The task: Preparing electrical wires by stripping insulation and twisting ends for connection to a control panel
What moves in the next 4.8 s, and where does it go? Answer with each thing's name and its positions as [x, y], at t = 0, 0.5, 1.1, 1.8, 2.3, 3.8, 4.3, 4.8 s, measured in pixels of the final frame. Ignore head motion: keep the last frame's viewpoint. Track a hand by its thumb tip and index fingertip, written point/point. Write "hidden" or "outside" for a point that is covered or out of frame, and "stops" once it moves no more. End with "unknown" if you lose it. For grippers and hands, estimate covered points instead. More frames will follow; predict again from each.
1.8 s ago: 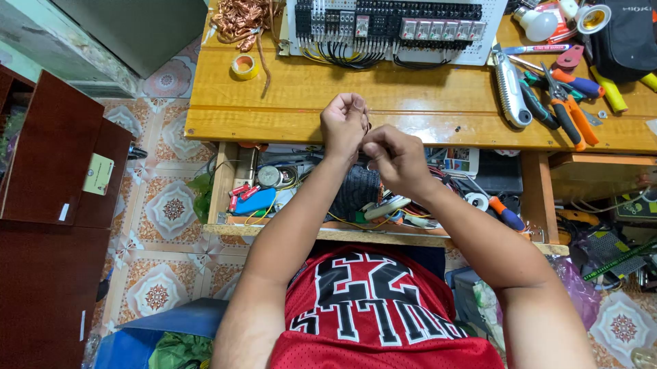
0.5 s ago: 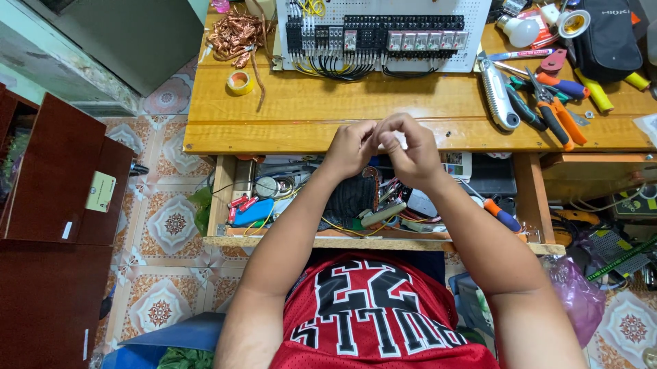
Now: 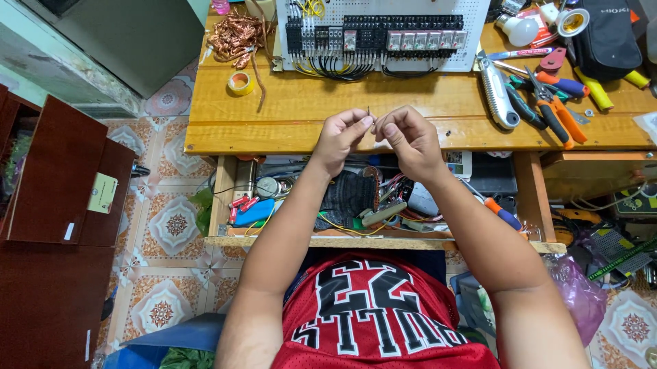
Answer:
thin black-insulated copper wire: [372, 121] [360, 130] [360, 135] [349, 110] [358, 110] [364, 115] [363, 112] [364, 108]
left hand: [371, 118]/[376, 117] [361, 114]/[360, 117] [350, 108]/[354, 109] [348, 102]/[348, 102] [362, 109]/[364, 110] [354, 108]/[361, 105] [363, 110]/[363, 106] [365, 111]/[361, 110]
right hand: [385, 124]/[383, 132] [364, 140]/[363, 142] [368, 140]/[367, 147] [379, 128]/[375, 127] [389, 112]/[380, 115] [415, 82]/[407, 96] [396, 104]/[390, 91] [374, 119]/[373, 108]

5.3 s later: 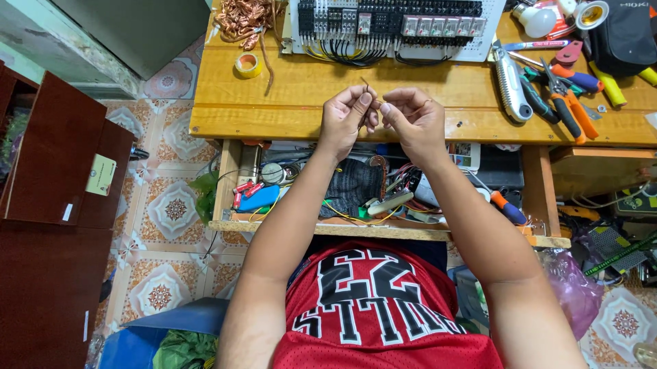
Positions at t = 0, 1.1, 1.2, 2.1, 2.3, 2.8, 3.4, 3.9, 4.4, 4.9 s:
thin black-insulated copper wire: [371, 97] [365, 101] [364, 105] [400, 104] [411, 105] [420, 125] [441, 105] [459, 118] [442, 119] [442, 120]
left hand: [370, 94]/[376, 95] [364, 96]/[367, 99] [362, 96]/[366, 100] [385, 109]/[383, 95] [396, 119]/[396, 112] [410, 125]/[417, 122] [435, 112]/[427, 110] [447, 120]/[449, 112] [435, 120]/[434, 115] [433, 121]/[431, 117]
right hand: [383, 107]/[386, 97] [378, 111]/[373, 123] [376, 118]/[371, 128] [468, 61]/[458, 69] [481, 61]/[472, 70] [430, 134]/[420, 126] [465, 123]/[466, 121] [473, 123]/[478, 123] [454, 124]/[456, 120] [465, 133]/[473, 136]

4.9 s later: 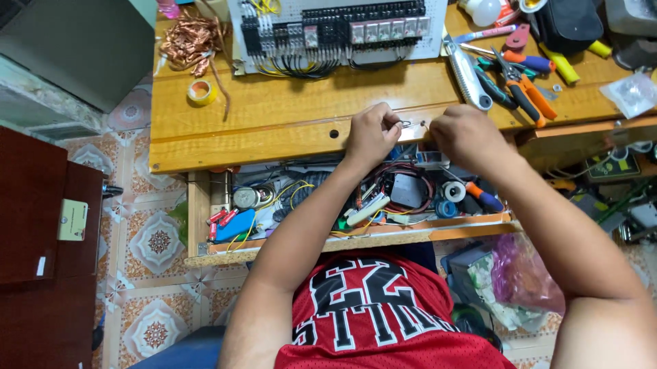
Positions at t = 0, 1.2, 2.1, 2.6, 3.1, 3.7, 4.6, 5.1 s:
thin black-insulated copper wire: [407, 124] [407, 124] [412, 114] [399, 109] [395, 109] [395, 114] [387, 114] [389, 115]
left hand: [398, 126]/[395, 122] [398, 124]/[395, 119] [412, 126]/[409, 125] [400, 119]/[399, 118] [396, 121]/[395, 120] [391, 112]/[383, 125] [379, 102]/[376, 111] [383, 105]/[383, 115]
right hand: [431, 133]/[439, 135] [420, 130]/[432, 131] [425, 116]/[427, 119] [422, 126]/[415, 122] [403, 120]/[406, 122] [417, 103]/[408, 103] [404, 120]/[407, 121] [396, 123]/[401, 121]

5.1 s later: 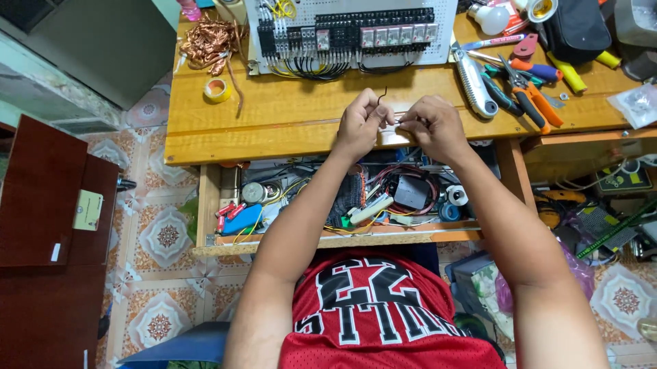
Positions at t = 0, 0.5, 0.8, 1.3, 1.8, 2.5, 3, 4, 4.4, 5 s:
thin black-insulated copper wire: [393, 114] [386, 121] [390, 116] [394, 133] [390, 132] [383, 134] [393, 117] [374, 112] [359, 110] [377, 115]
left hand: [387, 103]/[387, 113] [364, 92]/[367, 102] [320, 83]/[321, 84] [132, 66]/[126, 75] [143, 87]/[148, 88] [205, 63]/[196, 50] [399, 121]/[398, 108] [366, 109]/[371, 110] [353, 104]/[356, 102] [372, 111]/[372, 113]
right hand: [400, 123]/[405, 120] [399, 124]/[407, 125] [400, 124]/[407, 127] [399, 120]/[401, 125] [396, 121]/[397, 123] [389, 123]/[390, 119] [394, 118]/[398, 116] [377, 115]/[377, 113] [365, 113]/[363, 110] [383, 126]/[382, 124]

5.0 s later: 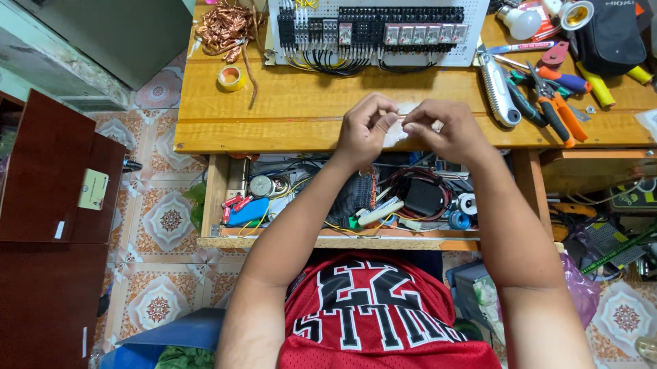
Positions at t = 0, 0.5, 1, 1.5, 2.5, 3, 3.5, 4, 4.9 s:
thin black-insulated copper wire: [400, 116] [412, 116] [405, 114] [399, 113] [407, 109] [406, 110] [410, 114] [412, 117] [384, 98]
left hand: [396, 111]/[396, 114] [386, 107]/[385, 109] [385, 105]/[384, 108] [389, 104]/[392, 103] [388, 100]/[390, 103] [392, 101]/[395, 100] [404, 114]/[408, 111] [389, 106]/[392, 104] [362, 90]/[363, 91]
right hand: [405, 127]/[405, 125] [457, 110]/[459, 109] [429, 114]/[431, 113] [424, 142]/[417, 130] [439, 122]/[433, 118] [424, 130]/[424, 119] [440, 121]/[420, 97] [455, 124]/[457, 122] [465, 105]/[477, 110]

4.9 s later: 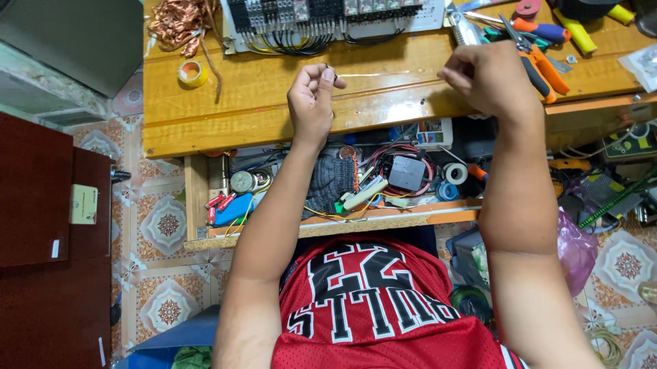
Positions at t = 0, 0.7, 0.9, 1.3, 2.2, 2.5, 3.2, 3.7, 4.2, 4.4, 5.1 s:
thin black-insulated copper wire: [354, 76] [352, 85] [349, 90] [343, 109] [324, 121] [318, 87] [318, 80] [334, 132] [277, 67] [298, 76] [322, 68]
left hand: [328, 70]/[331, 70] [352, 83]/[356, 84] [340, 77]/[345, 78] [331, 76]/[332, 75] [294, 70]/[298, 71] [289, 50]/[294, 50] [293, 90]/[282, 91] [333, 168]/[309, 167] [269, 69]/[276, 65] [289, 66]/[291, 71] [329, 67]/[333, 72]
right hand: [440, 72]/[453, 76] [361, 110]/[350, 81] [358, 109]/[351, 110] [359, 114]/[370, 133] [333, 164]/[363, 177] [381, 96]/[405, 121] outside outside/[437, 8] [347, 65]/[359, 69] [355, 98]/[358, 95] [384, 60]/[373, 63]

